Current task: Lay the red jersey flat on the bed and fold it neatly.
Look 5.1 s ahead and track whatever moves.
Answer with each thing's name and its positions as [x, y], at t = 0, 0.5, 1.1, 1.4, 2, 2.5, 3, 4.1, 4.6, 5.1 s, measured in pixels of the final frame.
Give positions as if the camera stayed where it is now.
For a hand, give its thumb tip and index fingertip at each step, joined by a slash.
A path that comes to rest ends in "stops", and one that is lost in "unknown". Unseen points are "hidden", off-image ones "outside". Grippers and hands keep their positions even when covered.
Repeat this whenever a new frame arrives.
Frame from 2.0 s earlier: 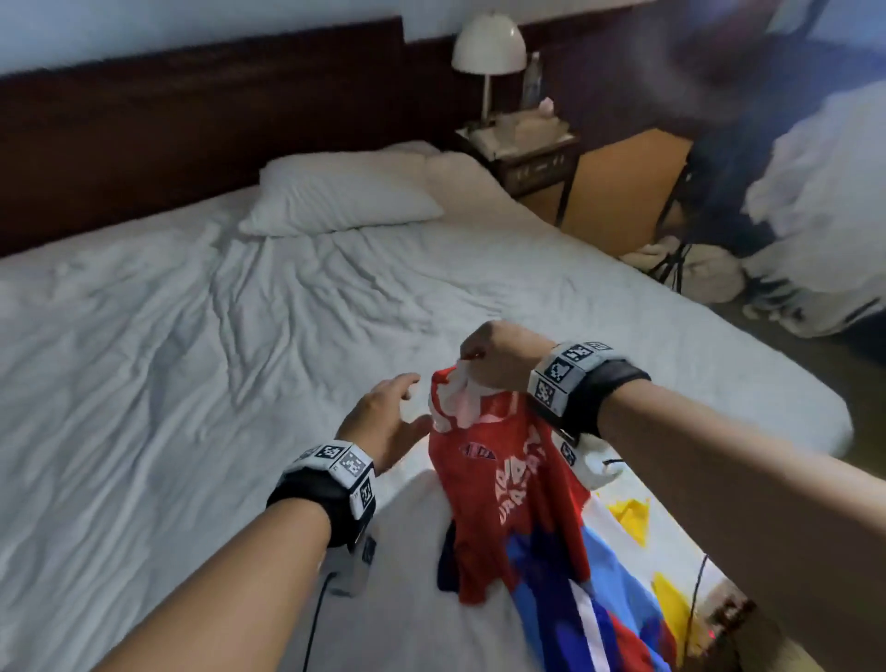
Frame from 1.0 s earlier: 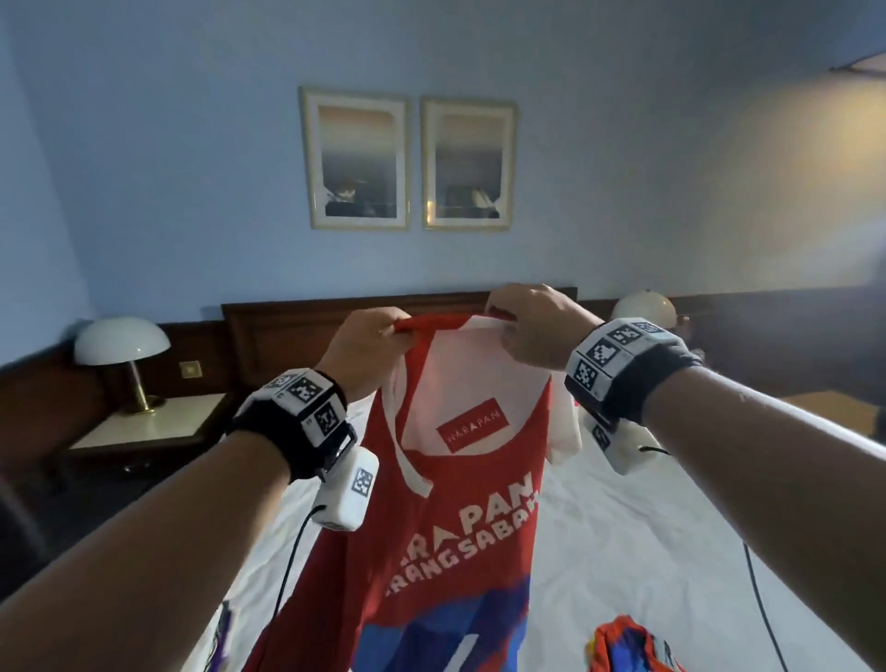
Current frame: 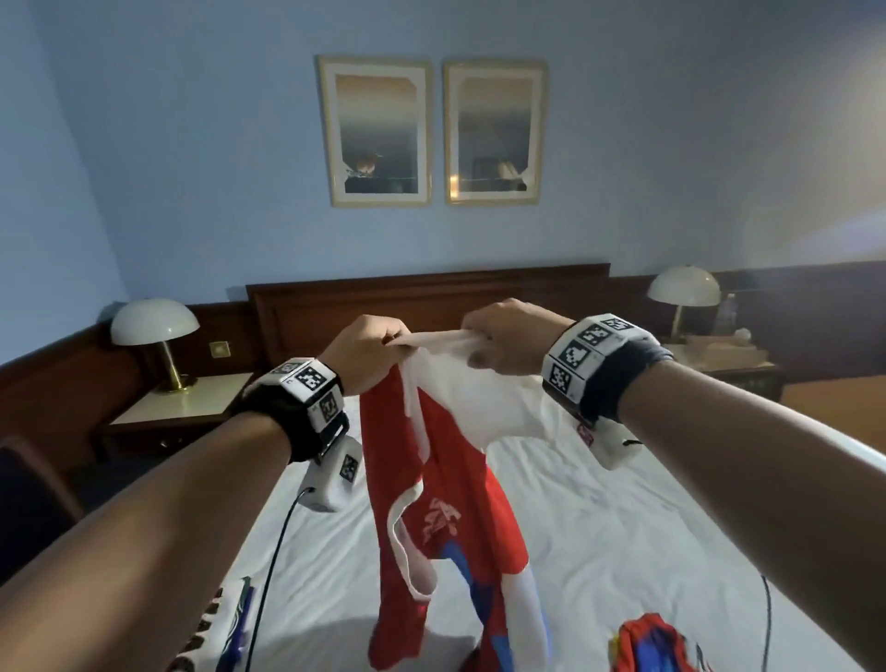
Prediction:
red jersey with blue and white pattern: [450, 506] [440, 457] [415, 452] [423, 462] [489, 484] [450, 467] [459, 461] [341, 501] [322, 512] [380, 513]
left hand: [410, 347]/[405, 361] [403, 254]/[418, 270] [346, 214]/[373, 223] [309, 321]/[332, 331] [423, 362]/[429, 366] [447, 322]/[444, 337] [401, 328]/[379, 339] [230, 369]/[225, 385] [197, 408]/[214, 408] [212, 426]/[213, 438]
right hand: [477, 356]/[471, 347] [467, 327]/[451, 346] [467, 388]/[470, 396] [484, 351]/[458, 351] [463, 355]/[452, 355] [513, 386]/[512, 385] [583, 398]/[573, 396] [521, 415]/[505, 420] [515, 408]/[507, 412] [530, 389]/[530, 402]

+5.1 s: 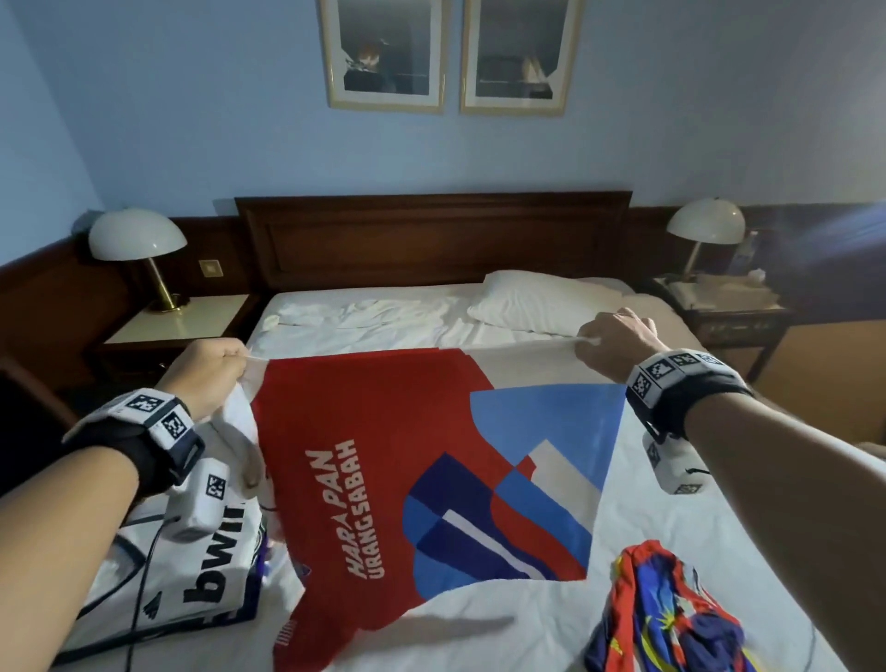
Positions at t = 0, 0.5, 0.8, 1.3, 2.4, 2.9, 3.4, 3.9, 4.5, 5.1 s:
red jersey with blue and white pattern: [422, 464] [439, 392] [434, 304] [428, 420] [434, 569] [417, 572] [394, 575] [386, 581] [391, 580] [383, 583]
left hand: [233, 368]/[235, 381] [318, 296]/[324, 299] [317, 231]/[335, 220] [279, 490]/[314, 471] outside outside outside outside outside outside
right hand: [584, 337]/[582, 351] [574, 302]/[574, 307] [568, 255]/[563, 257] [561, 454]/[556, 454] outside outside outside outside outside [322, 578]/[328, 581]

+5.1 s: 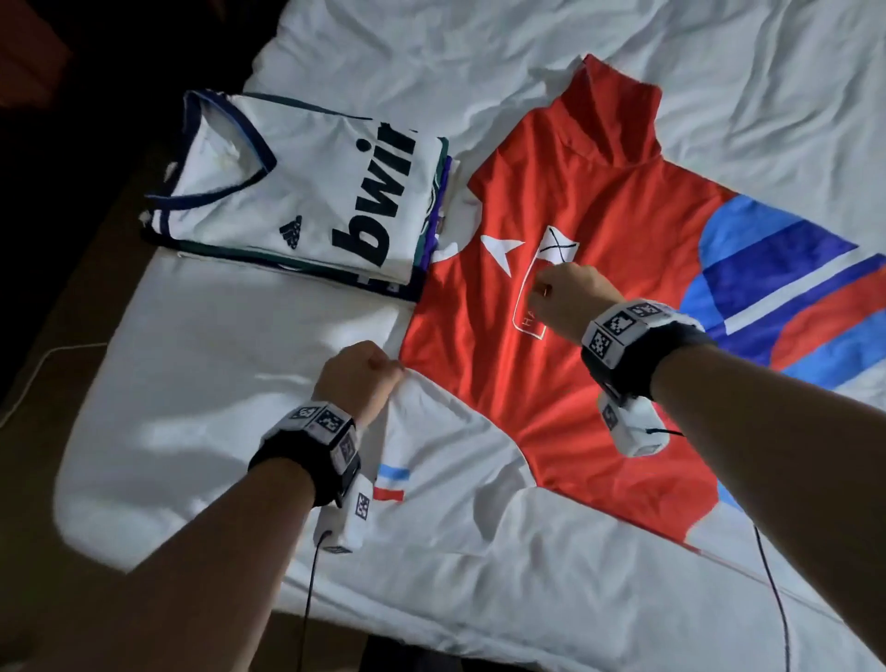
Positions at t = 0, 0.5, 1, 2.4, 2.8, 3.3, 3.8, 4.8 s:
red jersey with blue and white pattern: [644, 353] [593, 317] [586, 300] [636, 341] [647, 344] [660, 339] [667, 337] [648, 331]
left hand: [399, 362]/[388, 376] [425, 302]/[413, 302] [402, 305]/[402, 318] [391, 487]/[364, 494] [482, 471]/[465, 426] [597, 498]/[564, 449] [623, 454]/[587, 410] [663, 434]/[614, 382]
right hand: [533, 296]/[535, 303] [480, 192]/[464, 183] [478, 171]/[461, 173] [483, 517]/[507, 531] [604, 516]/[611, 479] [792, 591]/[792, 560] [843, 519]/[851, 527] [847, 322]/[845, 293]

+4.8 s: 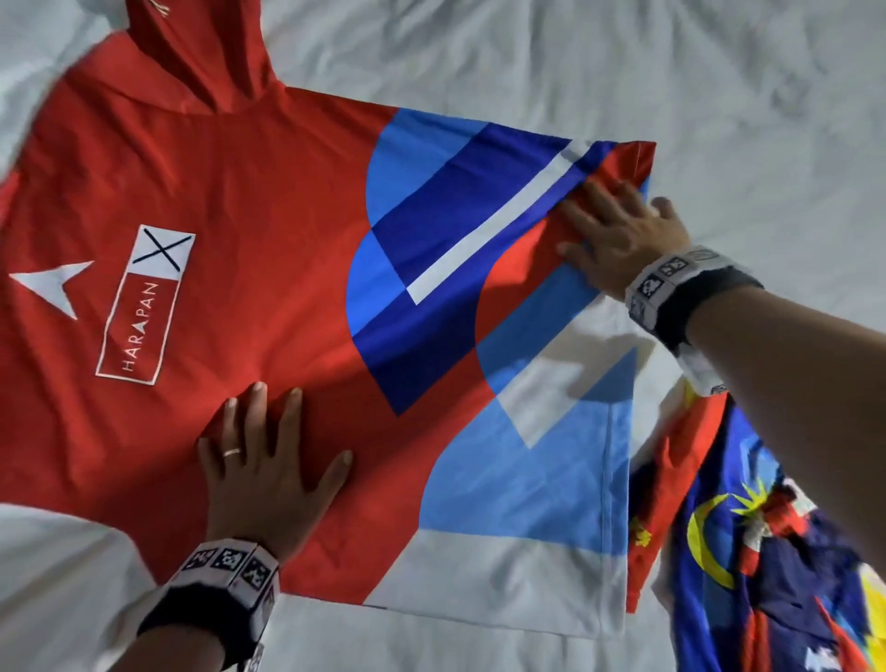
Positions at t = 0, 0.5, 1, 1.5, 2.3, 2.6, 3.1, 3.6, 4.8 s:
red jersey with blue and white pattern: [298, 333] [276, 345] [263, 354] [253, 356] [301, 277] [311, 245] [311, 240] [308, 250] [239, 521]
left hand: [344, 460]/[295, 403] [315, 488]/[287, 415] [143, 618]/[157, 521] [105, 584]/[92, 585] [139, 295]/[161, 285] [170, 247]/[189, 236] [213, 247]/[182, 200] [202, 410]/[223, 359] outside/[102, 649]
right hand: [563, 243]/[568, 201] [559, 502]/[573, 439] [470, 662]/[486, 597] [548, 610]/[538, 601] [596, 366]/[578, 370] [598, 326]/[584, 330] [601, 319]/[604, 305] [533, 458]/[545, 427] outside/[572, 671]

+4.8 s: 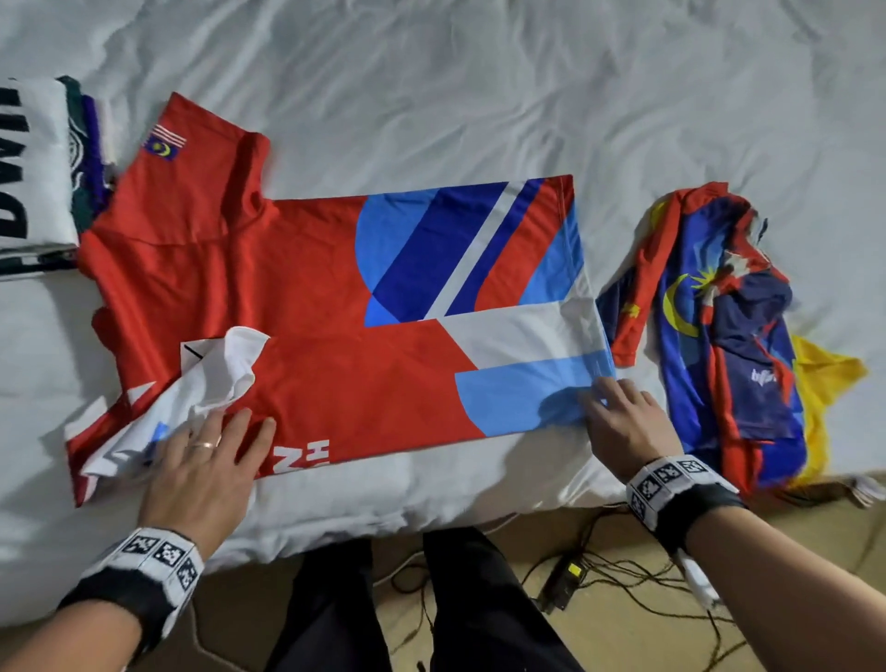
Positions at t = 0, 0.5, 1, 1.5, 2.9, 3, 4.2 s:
red jersey with blue and white pattern: [346, 326] [348, 327] [347, 318] [347, 320] [308, 328] [306, 329] [246, 347]
left hand: [237, 471]/[256, 431] [261, 362]/[246, 312] [262, 350]/[256, 330] [397, 418]/[369, 356] [93, 341]/[107, 329] [42, 323]/[45, 310] [36, 470]/[40, 449]
right hand: [604, 426]/[596, 409] [580, 317]/[563, 305] [578, 314]/[573, 296] [486, 381]/[496, 334] [299, 399]/[307, 356] [300, 401]/[308, 357] [181, 333]/[164, 314]

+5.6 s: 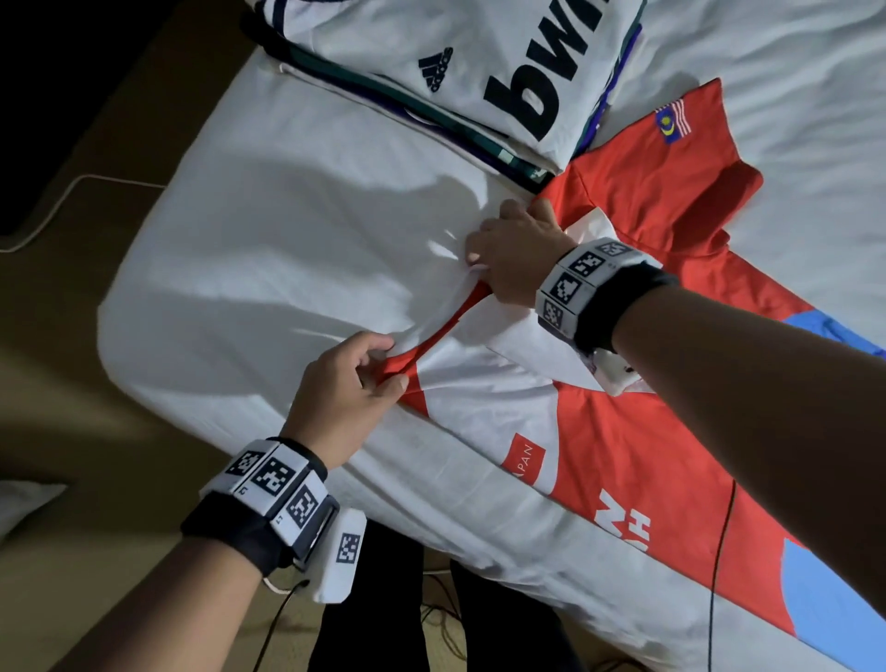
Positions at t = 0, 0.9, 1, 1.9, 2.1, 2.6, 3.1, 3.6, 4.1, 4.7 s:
red jersey with blue and white pattern: [706, 416] [710, 404] [717, 406] [710, 421] [719, 422] [735, 435] [723, 431] [731, 432] [740, 436] [720, 421]
left hand: [403, 378]/[396, 347] [381, 376]/[380, 365] [368, 385]/[371, 351] [478, 429]/[450, 348] [480, 429]/[449, 343] [473, 428]/[451, 341] [418, 412]/[468, 380] [416, 390]/[432, 382] [477, 411]/[473, 379] [518, 472]/[525, 377]
right hand: [483, 264]/[468, 255] [511, 288]/[505, 277] [525, 277]/[519, 256] [641, 337]/[644, 307] [599, 282]/[585, 252] [646, 291]/[645, 286] [625, 523]/[624, 493] [621, 526]/[612, 514] [642, 497]/[637, 490] [599, 496]/[645, 438]

